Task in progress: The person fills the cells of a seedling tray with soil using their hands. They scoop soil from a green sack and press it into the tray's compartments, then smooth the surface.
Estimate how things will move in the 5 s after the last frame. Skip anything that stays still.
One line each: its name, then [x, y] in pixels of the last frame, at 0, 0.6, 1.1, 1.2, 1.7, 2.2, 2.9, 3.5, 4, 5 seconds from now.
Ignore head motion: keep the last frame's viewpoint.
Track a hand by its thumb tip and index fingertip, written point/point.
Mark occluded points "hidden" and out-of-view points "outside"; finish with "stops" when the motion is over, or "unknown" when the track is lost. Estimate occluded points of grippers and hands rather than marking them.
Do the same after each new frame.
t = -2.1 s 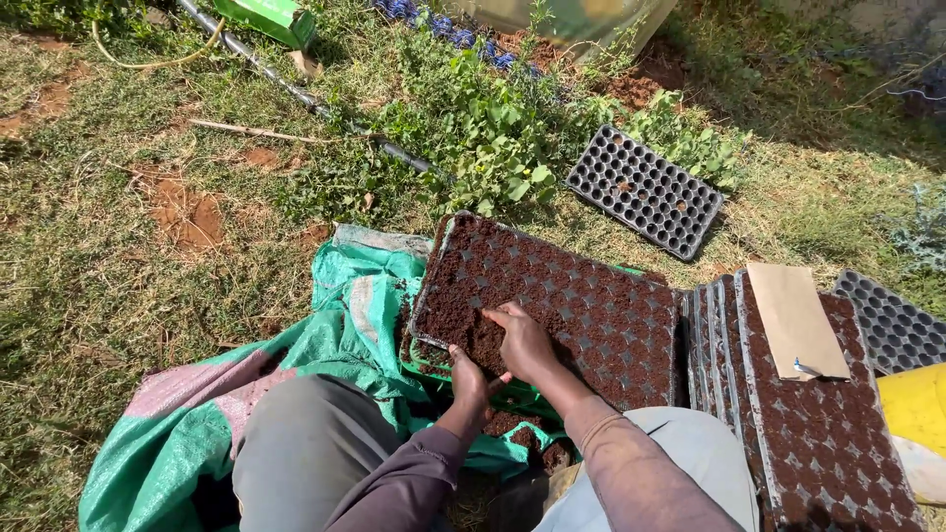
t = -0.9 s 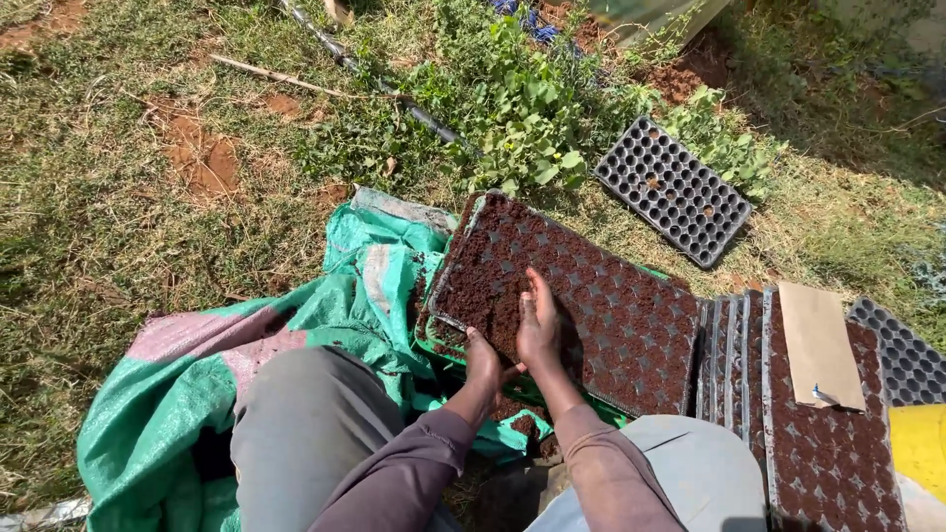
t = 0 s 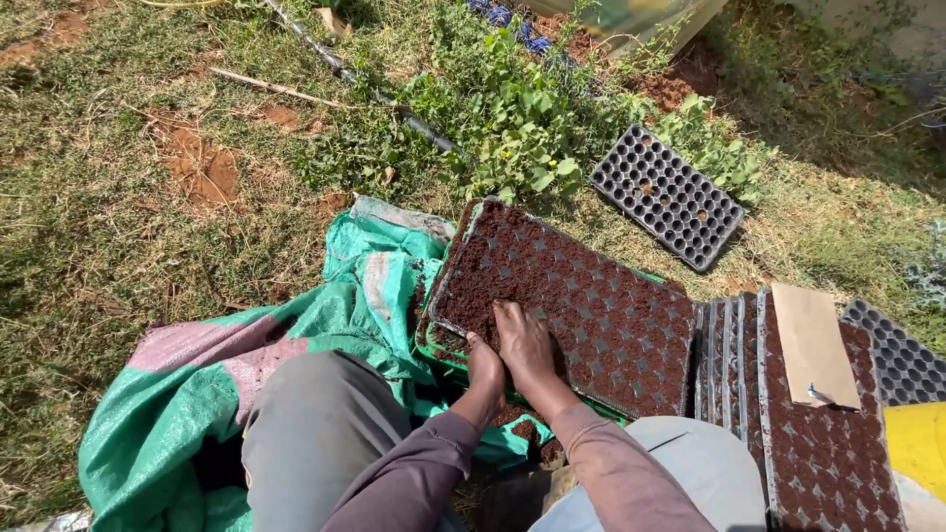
right hand: [516, 334]/[495, 309] [496, 334]/[490, 332] [502, 343]/[490, 335] [510, 336]/[487, 330] [498, 331]/[494, 311] [523, 315]/[509, 288] [526, 305]/[502, 287] [500, 278]/[504, 263] [479, 341]/[462, 337] [547, 290]/[522, 262]

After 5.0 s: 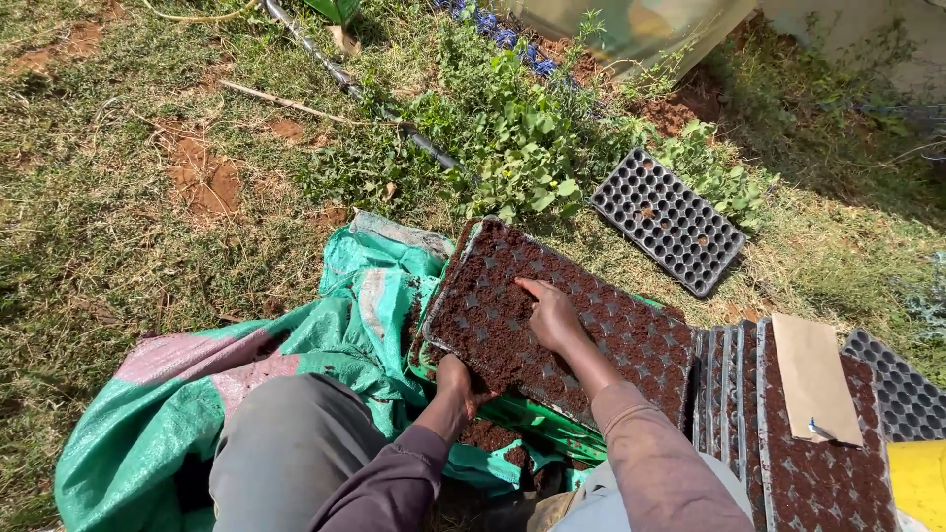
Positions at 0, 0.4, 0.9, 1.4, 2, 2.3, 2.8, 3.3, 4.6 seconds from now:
black seedling tray filled with soil: [559, 328] [561, 329] [560, 329] [560, 327] [563, 329] [559, 330] [566, 328] [573, 313] [583, 305]
left hand: [462, 354]/[473, 363] [453, 360]/[465, 366] [458, 347]/[470, 360] [443, 346]/[461, 351] [460, 339]/[470, 360] [457, 347]/[468, 357] [463, 349]/[480, 358] [467, 358]/[486, 346] [483, 357]/[505, 355]
right hand: [546, 316]/[521, 286] [519, 281]/[518, 270] [520, 315]/[517, 306] [537, 324]/[508, 309] [537, 317]/[521, 291] [538, 306]/[544, 297] [459, 344]/[465, 325] [545, 264]/[542, 261] [542, 291]/[529, 292]

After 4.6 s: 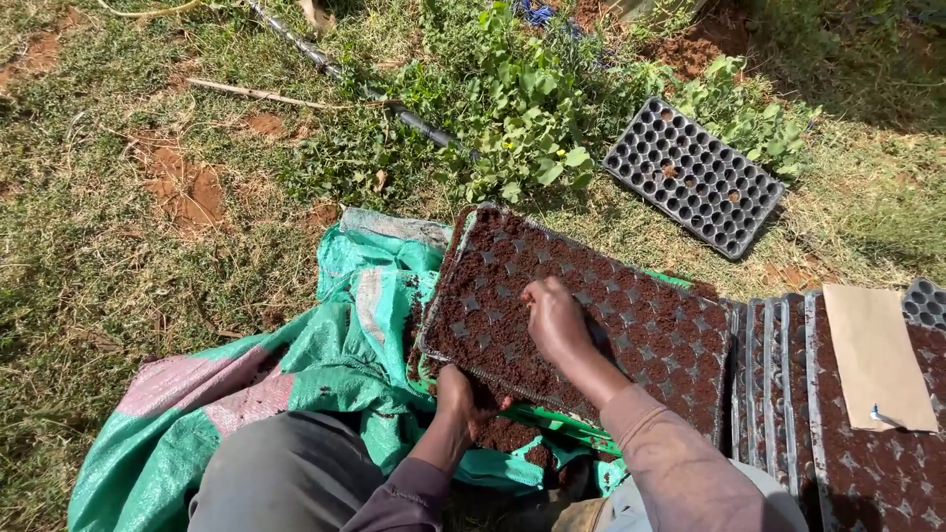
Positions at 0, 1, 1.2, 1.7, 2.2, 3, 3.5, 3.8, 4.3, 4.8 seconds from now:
black seedling tray filled with soil: [576, 322] [578, 321] [578, 323] [572, 324] [565, 327] [573, 316] [565, 311] [554, 311] [583, 331] [583, 331]
left hand: [471, 381]/[497, 375] [479, 381]/[507, 380] [478, 379]/[506, 379] [455, 361]/[477, 368] [432, 362]/[444, 361] [441, 360]/[455, 370] [458, 337]/[458, 356] [449, 333]/[446, 337] [417, 291]/[453, 303] [418, 271]/[441, 282]
right hand: [533, 300]/[520, 300] [562, 271]/[541, 245] [554, 267]/[532, 251] [549, 295]/[559, 279] [477, 360]/[457, 326] [479, 372]/[459, 352] [465, 367]/[470, 347] [441, 366]/[431, 347] [486, 325]/[473, 305] [497, 347]/[483, 313]

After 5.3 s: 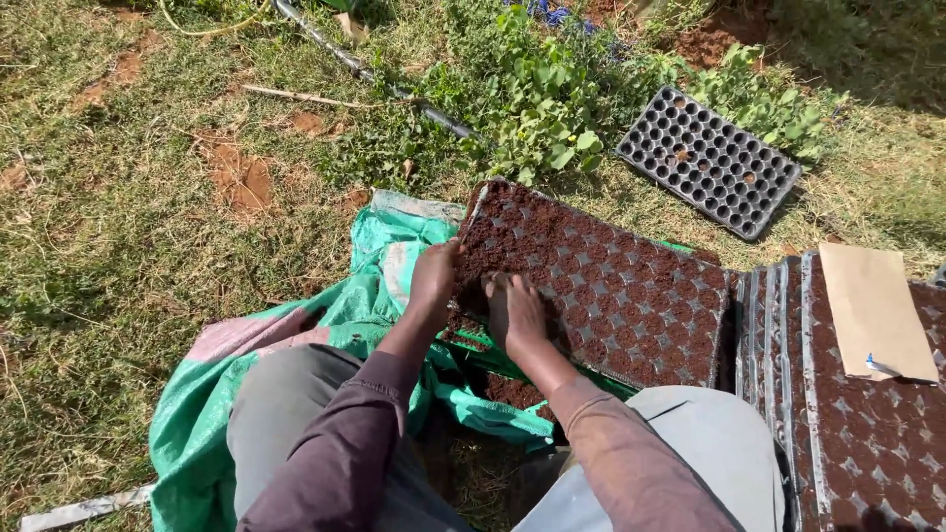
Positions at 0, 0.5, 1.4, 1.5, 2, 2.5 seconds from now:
left hand: [456, 243]/[465, 251] [461, 249]/[465, 261] [475, 253]/[479, 264] [468, 243]/[471, 254] [477, 240]/[479, 250] [457, 229]/[463, 239]
right hand: [490, 293]/[495, 287] [507, 283]/[490, 259] [486, 237]/[488, 238] [520, 258]/[490, 238] [526, 247]/[502, 229] [527, 223]/[507, 207]

